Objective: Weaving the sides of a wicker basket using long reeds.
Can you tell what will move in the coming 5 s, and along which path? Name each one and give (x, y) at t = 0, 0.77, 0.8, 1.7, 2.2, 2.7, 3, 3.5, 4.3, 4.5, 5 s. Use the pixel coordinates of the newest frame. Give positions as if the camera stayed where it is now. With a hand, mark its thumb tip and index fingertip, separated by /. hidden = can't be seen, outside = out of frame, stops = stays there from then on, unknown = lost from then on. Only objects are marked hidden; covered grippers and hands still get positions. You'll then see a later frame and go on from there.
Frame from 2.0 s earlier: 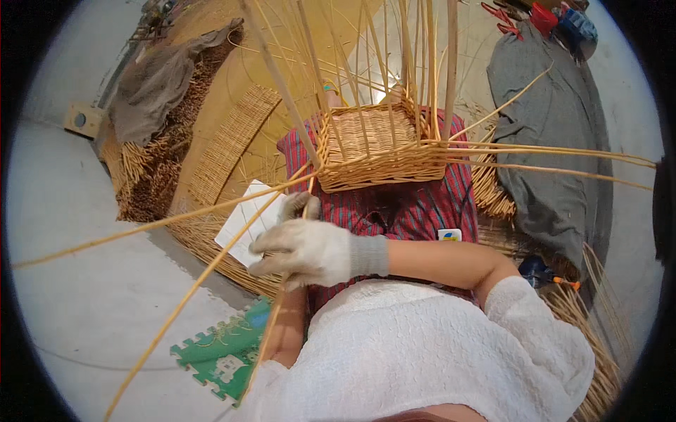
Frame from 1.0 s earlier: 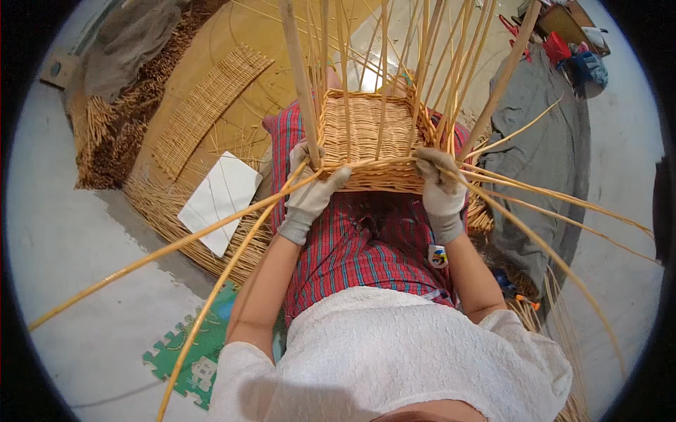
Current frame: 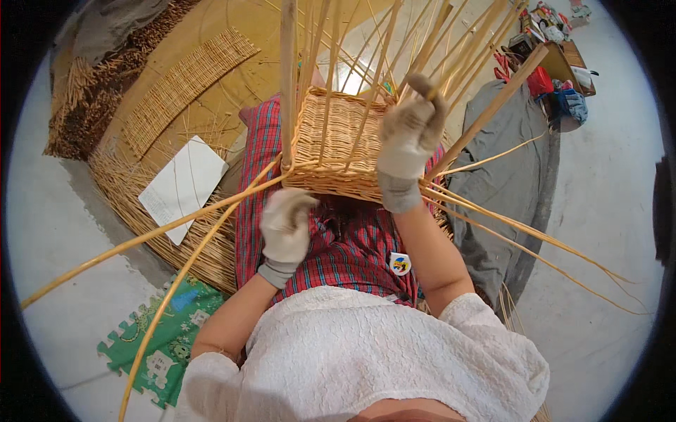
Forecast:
unfinished wicker basket: (343, 148) (357, 152) (358, 150) (340, 146) (351, 152) (364, 144) (371, 146) (371, 146) (348, 139) (350, 139) (355, 141)
long weaving reed: (428, 97) (512, 173) (514, 169) (505, 147) (499, 158) stops
long weaving reed: (148, 236) (148, 236) (148, 236) (148, 236) (148, 236) (77, 175) (50, 157) (47, 178) (190, 278) (201, 263) (124, 184)
long weaving reed: (180, 276) (180, 276) (180, 276) (180, 276) (180, 276) (72, 235) (50, 231) (107, 171) stops
left hand: (307, 206)/(309, 193) (373, 144)/(345, 119) (374, 138)/(342, 106) (404, 160)/(401, 161) (266, 203)/(264, 191) (180, 175)/(173, 168) (181, 168)/(155, 153) (198, 138)/(188, 131) (273, 177)/(278, 164) (279, 178)/(285, 164) (259, 165)/(265, 151)
right hand: (418, 104)/(423, 82) (449, 169)/(456, 160) (448, 170)/(453, 163) (473, 144)/(483, 131) (430, 163)/(451, 146) (296, 197)/(293, 164) (261, 192)/(251, 152) (249, 194)/(235, 156) (232, 243)/(251, 228) (226, 235)/(244, 222) (149, 206)/(145, 185)

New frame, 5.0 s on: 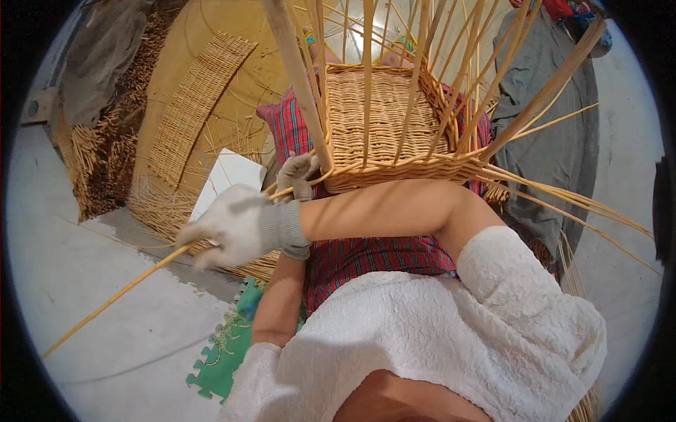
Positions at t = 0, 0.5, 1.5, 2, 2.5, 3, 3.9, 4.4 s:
unfinished wicker basket: (393, 129) (392, 132) (394, 127) (397, 134) (385, 138) (394, 134) (411, 147) (387, 135)
long weaving reed: (169, 258) (193, 282) (165, 34) (315, 54) (525, 178) (560, 187) (565, 190) (525, 101)
left hand: (297, 179)/(299, 158) (280, 182)/(275, 175) (302, 140)/(306, 144) (319, 145)/(321, 137) (329, 135)/(336, 128) (372, 150)/(369, 138) (379, 119)/(360, 105) (420, 132)/(416, 139)
right hand: (201, 267)/(189, 245) (201, 307)/(188, 316) (243, 69)/(217, 27) (283, 67)/outside (465, 154)/(446, 141) (461, 154)/(465, 149) (505, 156)/(503, 150) (487, 95)/(495, 72)

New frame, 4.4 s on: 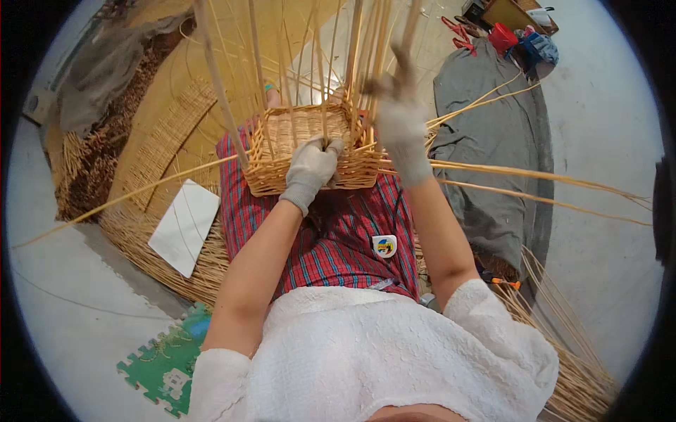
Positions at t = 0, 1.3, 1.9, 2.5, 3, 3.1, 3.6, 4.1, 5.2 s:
long weaving reed: (396, 79) (465, 111) stops
long weaving reed: (127, 196) (225, 302) (414, 131) (266, 59) (422, 92) (408, 86) (340, 58) (453, 143) (513, 199)
left hand: (335, 143)/(335, 152) (223, 138)/(253, 149) (278, 174)/(265, 156) (277, 156)/(268, 152) (240, 140)/(233, 136) (292, 143)/(280, 135) (311, 143)/(307, 151) (324, 129)/(309, 133) (366, 171)/(378, 131)
right hand: (376, 92)/(377, 71) (234, 309)/(239, 289) (336, 152)/(331, 145) (260, 82)/(254, 56) (340, 144)/(340, 136) (344, 138)/(347, 126) (310, 83)/(340, 31) (396, 146)/(394, 142) (383, 182)/(378, 161)

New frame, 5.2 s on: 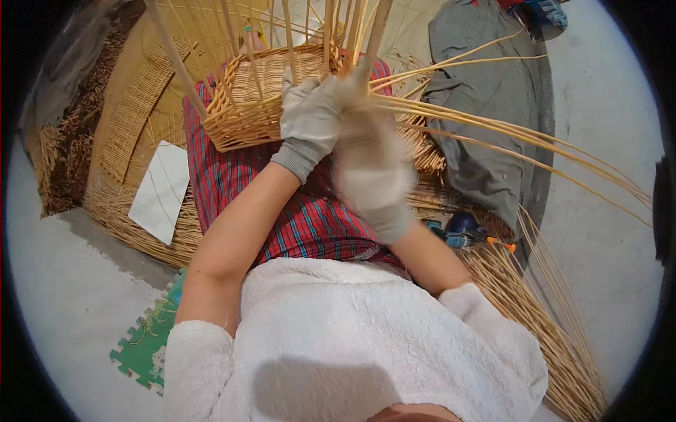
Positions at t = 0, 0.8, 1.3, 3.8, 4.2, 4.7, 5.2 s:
unfinished wicker basket: (272, 100) (287, 80) (308, 87) (329, 29) outside (317, 23) (374, 16)
left hand: (350, 111)/(365, 65) (390, 13)/outside (154, 117)/(187, 104) (238, 26)/(243, 33) outside (181, 20)/(188, 34) (347, 40)/outside
right hand: (370, 125)/(363, 99) (348, 73)/(363, 68) (354, 82)/(379, 91) (424, 11)/(413, 16) outside (366, 65)/outside (395, 57)/(437, 25)

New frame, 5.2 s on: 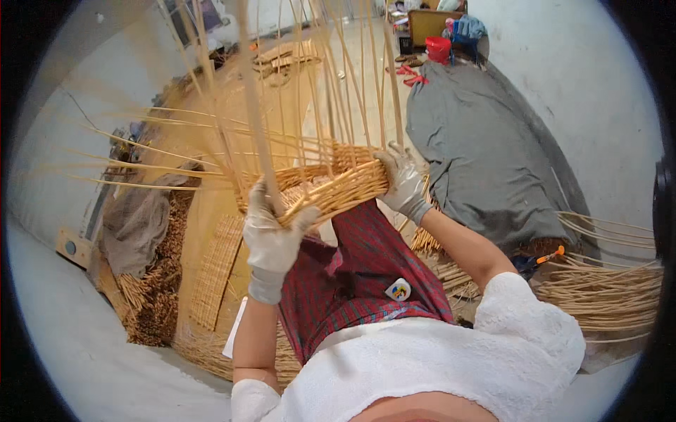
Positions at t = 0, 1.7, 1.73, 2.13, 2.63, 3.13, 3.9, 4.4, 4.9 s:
unfinished wicker basket: (322, 185) (306, 231) (304, 232) (314, 226) (316, 227) (310, 221) (321, 218) (325, 222) (319, 214)
left hand: (312, 206)/(278, 181) (291, 265)/(279, 249) (291, 264)/(279, 248) (296, 257)/(287, 237) (296, 260)/(289, 239) (305, 225)/(276, 204) (333, 231)/(327, 216) (331, 234)/(328, 230) (322, 207)/(278, 183)
right hand: (369, 189)/(375, 153) (337, 238)/(340, 206) (336, 239)/(339, 206) (310, 249)/(308, 212) (317, 249)/(316, 225) (331, 208)/(336, 189) (310, 190)/(303, 179) (344, 166)/(357, 157) (327, 190)/(318, 184)

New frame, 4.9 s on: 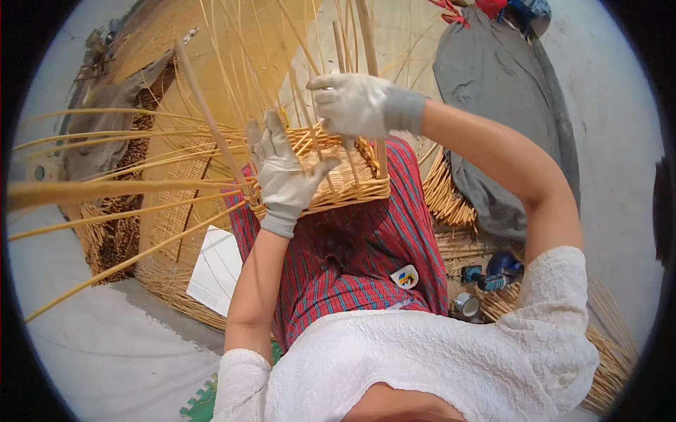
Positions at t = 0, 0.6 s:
unfinished wicker basket: (327, 171) (314, 174)
left hand: (332, 159)/(272, 114) (320, 215)/(310, 190)
right hand: (342, 133)/(332, 123) (506, 99)/(481, 72)

